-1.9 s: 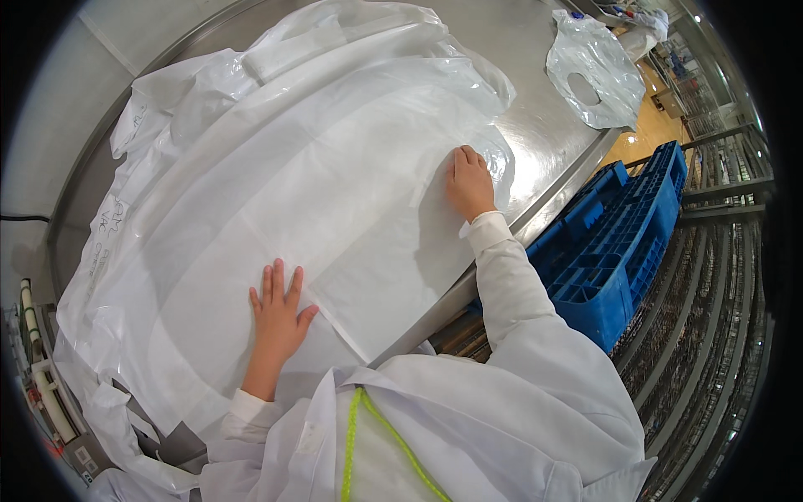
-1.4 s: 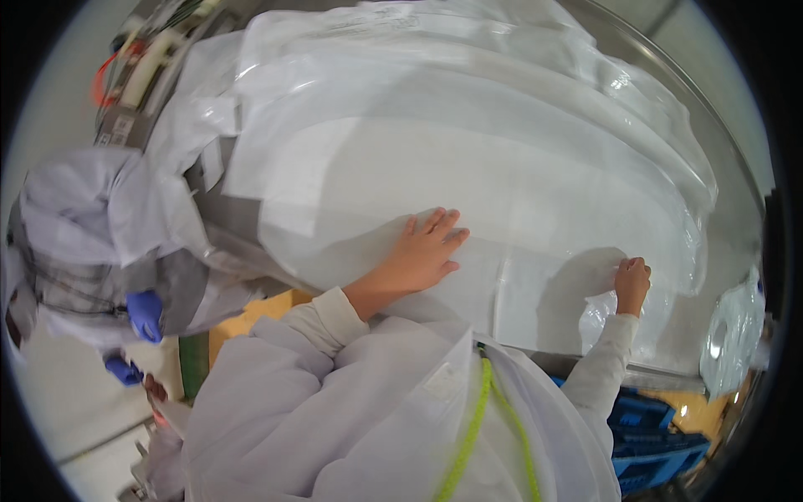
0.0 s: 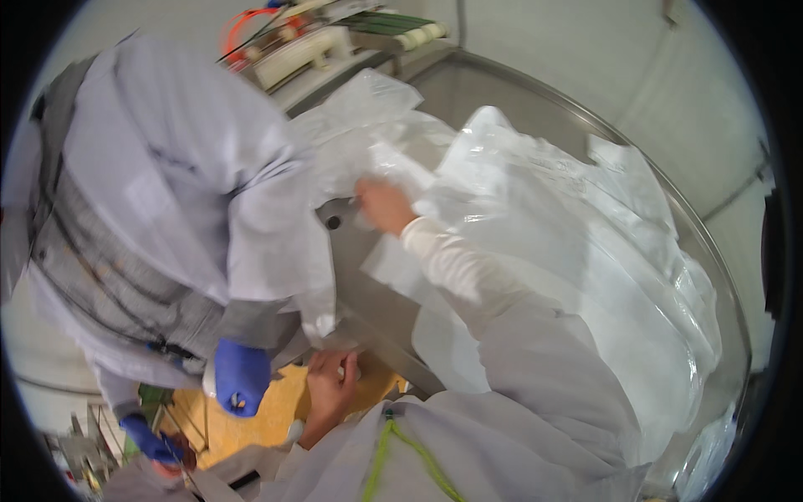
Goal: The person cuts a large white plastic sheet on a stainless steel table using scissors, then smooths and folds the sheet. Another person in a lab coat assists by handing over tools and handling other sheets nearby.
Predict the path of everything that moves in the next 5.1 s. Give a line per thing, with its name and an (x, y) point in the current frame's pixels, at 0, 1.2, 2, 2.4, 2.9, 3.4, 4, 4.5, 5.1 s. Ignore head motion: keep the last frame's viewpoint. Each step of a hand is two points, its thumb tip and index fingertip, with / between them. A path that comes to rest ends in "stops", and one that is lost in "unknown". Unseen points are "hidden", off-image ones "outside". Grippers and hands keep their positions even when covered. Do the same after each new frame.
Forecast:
plain white plastic sheet: (351, 157) (279, 256) stops
small steel scissors: hidden hidden outside outside outside hidden hidden (387, 276) (502, 313)
left hand: (351, 359)/(348, 360) (503, 346)/(501, 303) (448, 373)/(437, 350) (455, 377)/(443, 346) (378, 386)/(381, 377) (410, 391)/(415, 383) (399, 393)/(395, 373) (362, 431)/(359, 418) (378, 394)/(374, 372)
right hand: (363, 206)/(362, 193) (654, 401)/(663, 397) (493, 344)/(499, 314) (484, 335)/(487, 305) (488, 330)/(486, 306) (427, 286)/(418, 291) (371, 285)/(381, 273) (390, 306)/(394, 293) (546, 324)/(499, 302)

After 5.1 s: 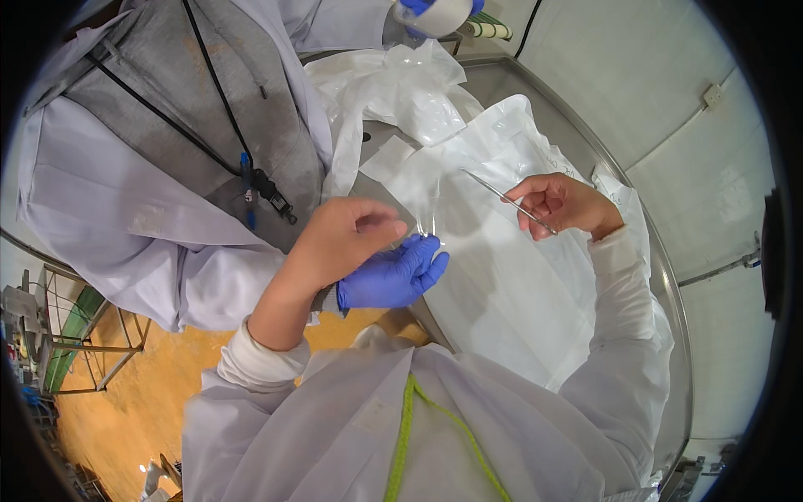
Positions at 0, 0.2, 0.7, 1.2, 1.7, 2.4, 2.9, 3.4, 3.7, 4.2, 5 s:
small steel scissors: (512, 203) (511, 218) (455, 219) (461, 219) (396, 218) hidden hidden hidden hidden hidden hidden
piece of clear tape: hidden hidden (409, 246) (392, 268) (384, 260) (610, 367) (619, 441) (625, 435) (630, 426) (595, 434) (601, 424)
left hand: (399, 234)/(395, 223) (406, 250)/(405, 245) (397, 267)/(394, 264) (389, 285)/(388, 283) (385, 263)/(388, 255) (617, 348)/(615, 353) (615, 437)/(618, 430) (622, 430)/(621, 426) (623, 426)/(622, 422) (591, 429)/(589, 422) (589, 431)/(595, 432)
right hand: (541, 229)/(508, 203) (541, 232)/(501, 215) (495, 227)/(448, 224) (494, 240)/(455, 227) (409, 240)/(401, 232) (618, 378)/(612, 373) (614, 456)/(613, 456) (625, 441)/(627, 439) (626, 435)/(629, 434) (598, 440)/(597, 442) (597, 431)/(600, 431)

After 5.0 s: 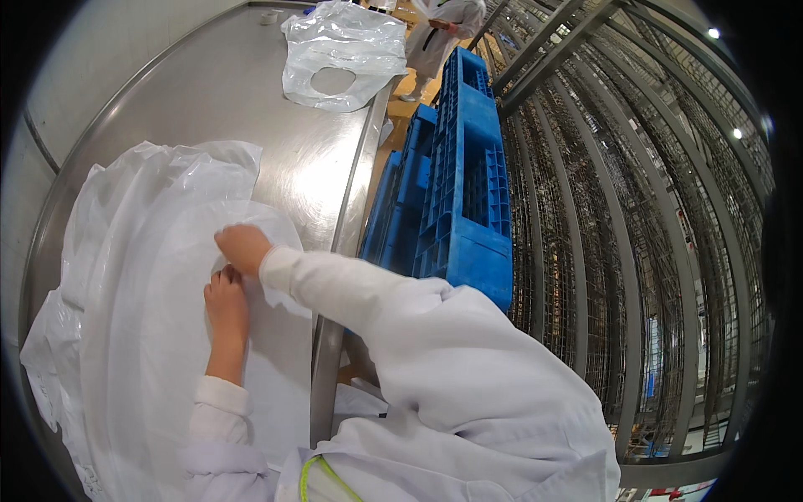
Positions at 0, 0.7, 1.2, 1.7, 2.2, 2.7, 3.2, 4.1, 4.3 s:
white plastic sheet with handwriting: (169, 320) (165, 351) (156, 383) (143, 375) (165, 440) (189, 442) (177, 442) (263, 336) (363, 285)
left hand: (240, 282)/(236, 265) outside outside outside/(134, 492) outside outside outside unknown
right hand: (234, 254)/(232, 245) (251, 244)/(271, 217) (142, 310)/(143, 299) outside (68, 391)/(70, 336) (96, 350)/(89, 332) (395, 497)/(378, 490) (481, 387)/(474, 363) (476, 438)/(475, 423)

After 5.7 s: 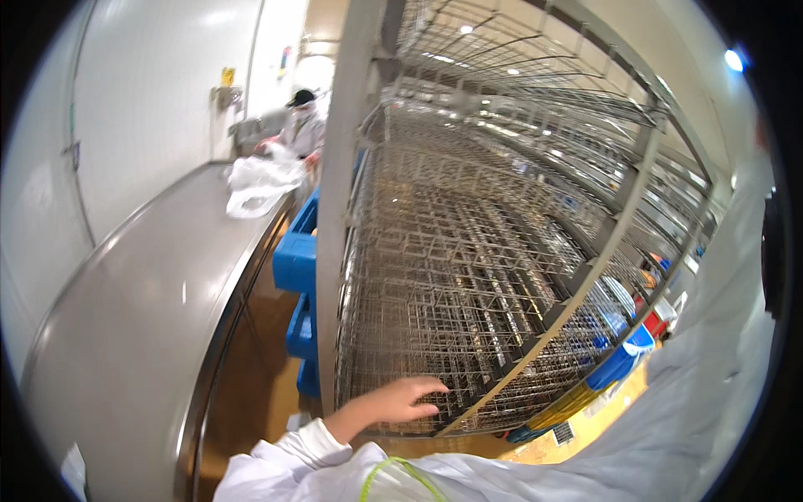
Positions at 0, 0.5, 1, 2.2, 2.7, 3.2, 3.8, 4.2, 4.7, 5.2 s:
left hand: (438, 412)/(449, 391) (313, 447)/(309, 436) (306, 453)/(303, 442) (326, 436)/(321, 425) (312, 475)/(304, 465) (189, 452)/(188, 449) unknown

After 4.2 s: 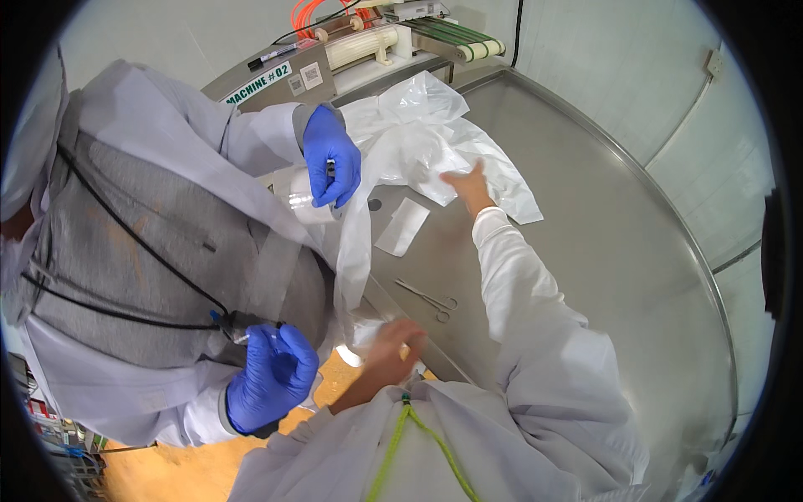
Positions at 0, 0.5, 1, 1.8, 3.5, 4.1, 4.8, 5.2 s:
plain white plastic sheet: (395, 144) (469, 184) (555, 271) (581, 334) (543, 320) (551, 320) (655, 295) (620, 312)
left hand: (417, 342)/(416, 330) (419, 284)/(399, 240) (508, 412)/(516, 400) (572, 425)/(599, 400) (518, 448)/(502, 441) (470, 415)/(468, 403) (586, 45)/(586, 21) (525, 398)/(540, 346)
right hand: (452, 174)/(474, 167) (670, 145)/(667, 129) (664, 476)/(665, 475) (581, 427)/(586, 408) (589, 358)/(594, 320) (601, 280)/(605, 268) unknown

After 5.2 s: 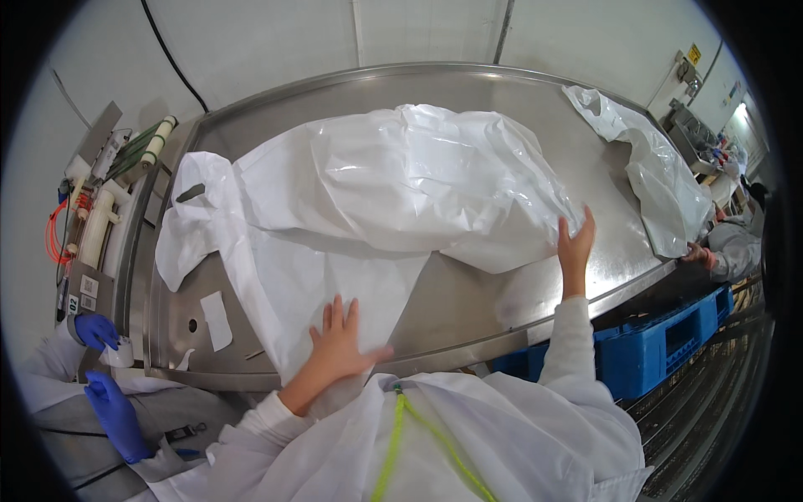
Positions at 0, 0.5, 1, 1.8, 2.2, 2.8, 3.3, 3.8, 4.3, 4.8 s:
plain white plastic sheet: (376, 201) (336, 166) (365, 71) (375, 173) (406, 43) (413, 194) (427, 230) (432, 216) (438, 214) (419, 203)
left hand: (376, 343)/(345, 297) (191, 188)/(191, 177) unknown
right hand: (558, 218)/(579, 209) (547, 119)/(542, 123) (677, 66)/(686, 65) (545, 98)/(545, 103) (687, 61)/(691, 47) (582, 282)/(582, 279) (593, 262)/(610, 259) (647, 231)/(645, 234) (627, 214)/(628, 215) (563, 158)/(572, 161)

